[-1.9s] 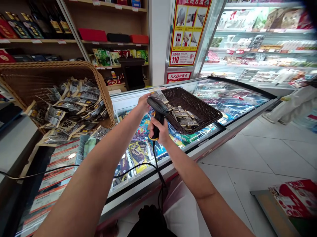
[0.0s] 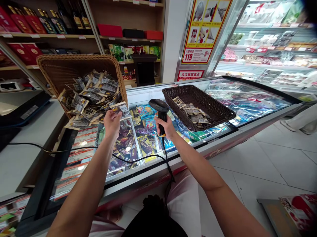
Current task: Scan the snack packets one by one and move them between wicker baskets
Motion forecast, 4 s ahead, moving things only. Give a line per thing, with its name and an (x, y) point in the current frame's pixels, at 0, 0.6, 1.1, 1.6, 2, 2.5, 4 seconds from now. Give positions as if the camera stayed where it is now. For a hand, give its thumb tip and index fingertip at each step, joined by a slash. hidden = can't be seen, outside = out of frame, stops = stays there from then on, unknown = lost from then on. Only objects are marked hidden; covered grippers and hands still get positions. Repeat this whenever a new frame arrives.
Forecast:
black and yellow barcode scanner: (160, 110) (148, 119) (147, 121) (161, 109) (169, 106) (165, 108) (147, 120)
clear and tan snack packet: (120, 111) (119, 113) (119, 113) (148, 86) (177, 99) stops
clear and tan snack packet: hidden hidden hidden hidden hidden (107, 103) (119, 114)
left hand: (123, 112)/(117, 113) (120, 111)/(111, 117) (119, 111)/(111, 117) (148, 88)/(142, 89) (161, 92)/(158, 91) (113, 104)/(110, 102) (117, 114)/(115, 118)
right hand: (154, 117)/(156, 116) (144, 130)/(147, 128) (143, 132)/(147, 129) (154, 114)/(157, 115) (160, 111)/(162, 112) (157, 113)/(160, 113) (143, 131)/(147, 128)

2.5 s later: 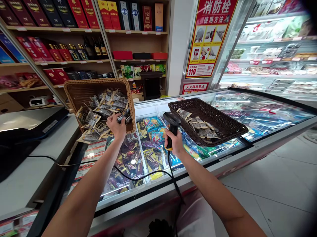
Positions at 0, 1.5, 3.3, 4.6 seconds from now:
black and yellow barcode scanner: (172, 123) (155, 135) (173, 121) (166, 126)
clear and tan snack packet: (119, 119) (129, 129) (184, 113) (184, 113)
left hand: (123, 119)/(121, 116) (126, 128)/(124, 132) (162, 111)/(162, 112) (127, 132)/(121, 129)
right hand: (165, 128)/(168, 128) (151, 146)/(155, 142) (169, 130)/(166, 130) (160, 135)/(162, 134)

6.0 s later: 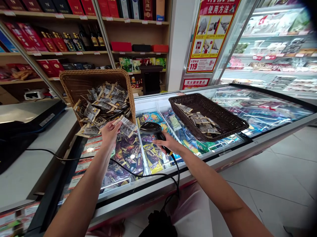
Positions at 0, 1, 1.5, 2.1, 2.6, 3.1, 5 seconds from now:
black and yellow barcode scanner: (154, 130) (179, 114) (172, 117) (168, 119) (156, 129) (154, 131) (168, 123)
clear and tan snack packet: (126, 126) (184, 108) (184, 108) (184, 108) (184, 108) (184, 108) hidden
clear and tan snack packet: hidden hidden (108, 119) (122, 119) (128, 126) (128, 126) (192, 111)
right hand: (151, 143)/(154, 138) (176, 122)/(171, 126) (169, 124)/(165, 123) (164, 126)/(163, 126) (153, 139)/(155, 137) (152, 145)/(154, 140) (174, 135)/(161, 133)

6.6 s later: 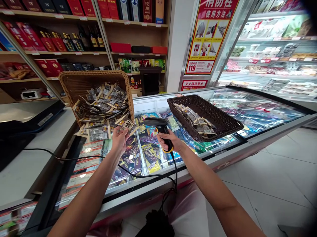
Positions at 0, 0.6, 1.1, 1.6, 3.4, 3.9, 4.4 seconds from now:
black and yellow barcode scanner: (159, 125) (157, 126) (157, 126) (155, 127) (172, 118) (164, 122) (163, 123)
clear and tan snack packet: (127, 126) (127, 126) (125, 130) (127, 126) (189, 113) stops
clear and tan snack packet: (98, 134) (98, 134) (98, 134) (98, 134) (98, 134) (101, 144) (117, 130)
left hand: (129, 127)/(122, 128) (127, 127)/(122, 129) (117, 125)/(124, 125) (125, 125)/(122, 128) (159, 112)/(159, 111) (103, 129)/(98, 130) (118, 130)/(112, 129)
right hand: (158, 134)/(155, 134) (155, 135)/(156, 136) (155, 135)/(156, 136) (153, 138)/(155, 136) (176, 128)/(164, 128) (166, 131)/(161, 130) (163, 131)/(161, 132)

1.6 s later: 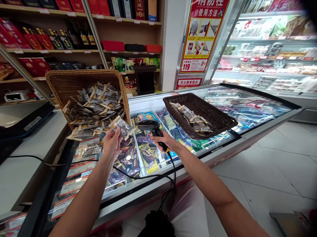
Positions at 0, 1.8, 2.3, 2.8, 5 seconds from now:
black and yellow barcode scanner: (152, 128) (169, 118) (161, 123) (160, 123) (167, 122)
clear and tan snack packet: (122, 128) (185, 112) (185, 112) (185, 112) hidden
clear and tan snack packet: (90, 151) (90, 151) (96, 147) (112, 132) (193, 117)
left hand: (120, 126)/(117, 130) (155, 112)/(155, 111) (98, 131)/(92, 133) (113, 132)/(106, 131) unknown
right hand: (150, 139)/(152, 137) (172, 128)/(161, 128) (163, 131)/(158, 130) (160, 132)/(158, 132) (172, 133)/(161, 132)

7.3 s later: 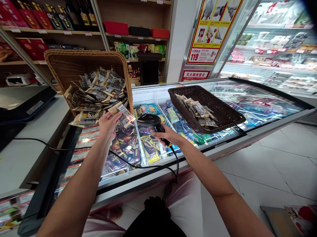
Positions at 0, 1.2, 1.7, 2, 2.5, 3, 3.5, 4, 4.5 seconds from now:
black and yellow barcode scanner: (153, 122) (159, 117) (178, 109) (172, 109) (167, 111) (165, 112) (160, 116) (160, 115) (152, 122)
clear and tan snack packet: (123, 115) (138, 110) (208, 115) stops
clear and tan snack packet: hidden hidden hidden hidden (88, 119) (104, 108) (124, 119) (121, 118) (121, 118)
left hand: (124, 112)/(117, 115) (137, 109)/(133, 110) unknown
right hand: (150, 136)/(153, 131) (163, 130)/(157, 128) (183, 121)/(167, 118) (176, 119)/(164, 118) (168, 119)/(161, 120) (165, 120)/(161, 121) (159, 125)/(161, 128) (158, 125)/(160, 128) (151, 135)/(153, 131)

